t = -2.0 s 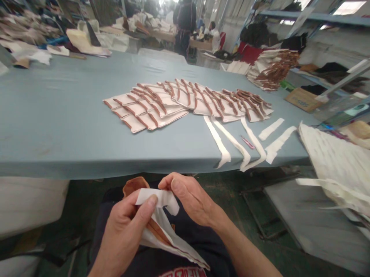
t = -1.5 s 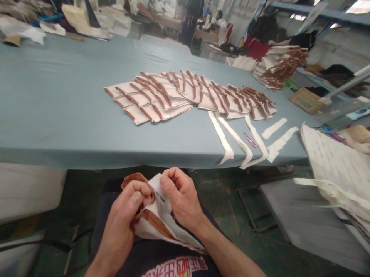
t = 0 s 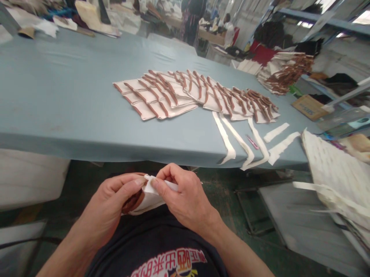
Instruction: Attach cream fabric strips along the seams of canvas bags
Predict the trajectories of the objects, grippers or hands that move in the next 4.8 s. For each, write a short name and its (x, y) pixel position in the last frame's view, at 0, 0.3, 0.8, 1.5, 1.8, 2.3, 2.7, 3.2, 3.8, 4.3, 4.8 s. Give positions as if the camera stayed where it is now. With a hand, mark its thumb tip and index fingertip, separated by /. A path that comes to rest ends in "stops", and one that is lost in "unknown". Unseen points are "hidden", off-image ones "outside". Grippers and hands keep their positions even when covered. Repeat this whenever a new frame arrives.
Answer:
canvas bag with brown trim: (146, 202) (145, 205) (145, 202) (140, 220) (138, 219) (138, 210) (136, 204) (125, 197) (138, 215) (155, 220) (151, 218)
cream fabric strip: (165, 185) (165, 185) (161, 186) (158, 214) (153, 206) (155, 193) (152, 198) (158, 201) (151, 243) (145, 240) (154, 235)
left hand: (151, 181)/(150, 193) (148, 183)/(144, 197) (145, 192)/(144, 194) (146, 199)/(146, 203) (148, 201)/(144, 200) (151, 187)/(145, 192) (143, 178)/(137, 181) (134, 171)/(128, 178) (147, 197)/(136, 215) (143, 191)/(137, 199) (135, 207)/(150, 198)
right hand: (151, 181)/(158, 185) (148, 182)/(157, 187) (142, 184)/(154, 187) (147, 190)/(157, 199) (148, 200)/(156, 200) (143, 200)/(154, 197) (164, 221)/(170, 228) (195, 222)/(194, 227) (129, 226)/(131, 179) (126, 212)/(157, 195) (148, 176)/(152, 203)

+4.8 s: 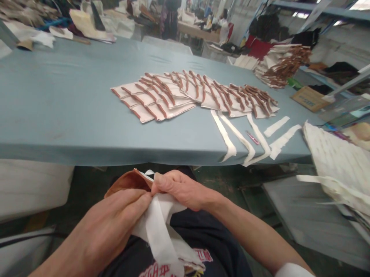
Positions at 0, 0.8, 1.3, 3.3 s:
canvas bag with brown trim: (155, 219) (146, 210) (159, 212) hidden
cream fabric strip: (158, 235) (157, 214) (167, 214) hidden
left hand: (139, 208)/(153, 199) (141, 190)/(142, 198) (149, 181)/(147, 202) (51, 138)/(40, 132)
right hand: (149, 177)/(155, 204) (152, 179)/(152, 183) (151, 180)/(154, 182) (153, 173)/(160, 179)

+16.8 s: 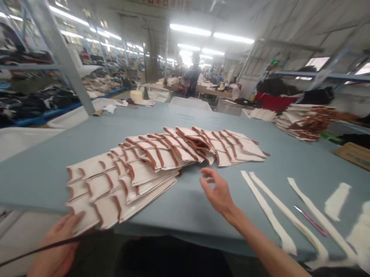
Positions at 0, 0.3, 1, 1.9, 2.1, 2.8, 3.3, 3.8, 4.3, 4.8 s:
canvas bag with brown trim: hidden (84, 214) outside outside outside outside outside outside outside outside
right hand: (201, 179)/(197, 171) (151, 225)/(147, 225) outside/(101, 260) outside outside outside outside outside outside outside

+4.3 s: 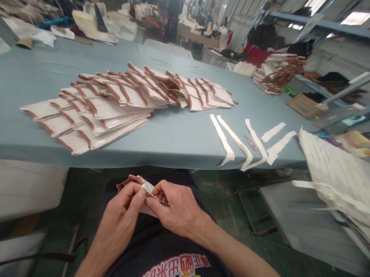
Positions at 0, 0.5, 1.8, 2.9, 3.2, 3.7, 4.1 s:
canvas bag with brown trim: (147, 197) (153, 198) (175, 181) (186, 184) (189, 185) (173, 187) (177, 190)
cream fabric strip: (223, 138) (223, 138) (223, 138) (208, 137) (199, 140) stops
left hand: (147, 190)/(144, 205) (147, 179)/(151, 191) unknown
right hand: (145, 200)/(154, 202) (157, 202)/(163, 206) (190, 181)/(185, 175) (207, 137)/(210, 137) (200, 135)/(203, 137) (205, 140)/(199, 136) (212, 149)/(207, 144)

